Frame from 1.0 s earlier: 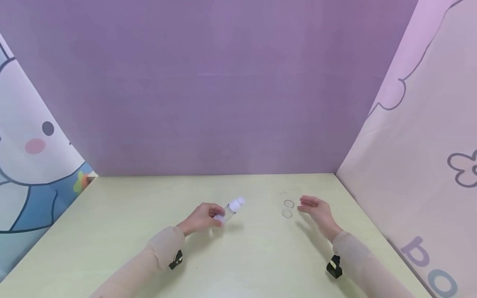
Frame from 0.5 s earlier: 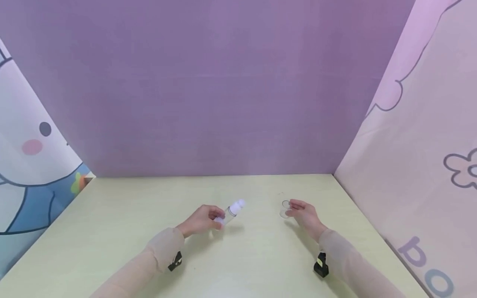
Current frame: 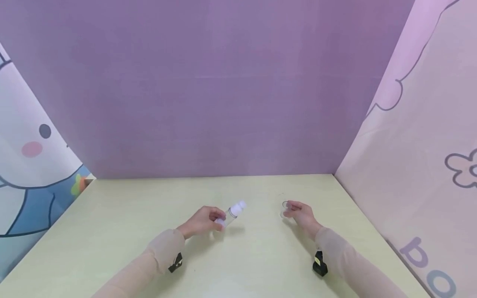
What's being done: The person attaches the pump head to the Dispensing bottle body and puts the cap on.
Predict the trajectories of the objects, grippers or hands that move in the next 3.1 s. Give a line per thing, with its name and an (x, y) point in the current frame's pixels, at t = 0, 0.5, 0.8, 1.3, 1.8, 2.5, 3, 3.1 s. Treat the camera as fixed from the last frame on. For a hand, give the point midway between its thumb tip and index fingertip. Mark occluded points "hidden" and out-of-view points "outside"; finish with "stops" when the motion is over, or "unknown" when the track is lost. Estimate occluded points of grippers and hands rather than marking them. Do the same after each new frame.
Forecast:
transparent plastic cap: (285, 210) (285, 209) (286, 206) (284, 201) (277, 198) (259, 196) (251, 194) hidden
right hand: (285, 208) (284, 206) (285, 202) (283, 198) (277, 195) (261, 194) (253, 191) unknown

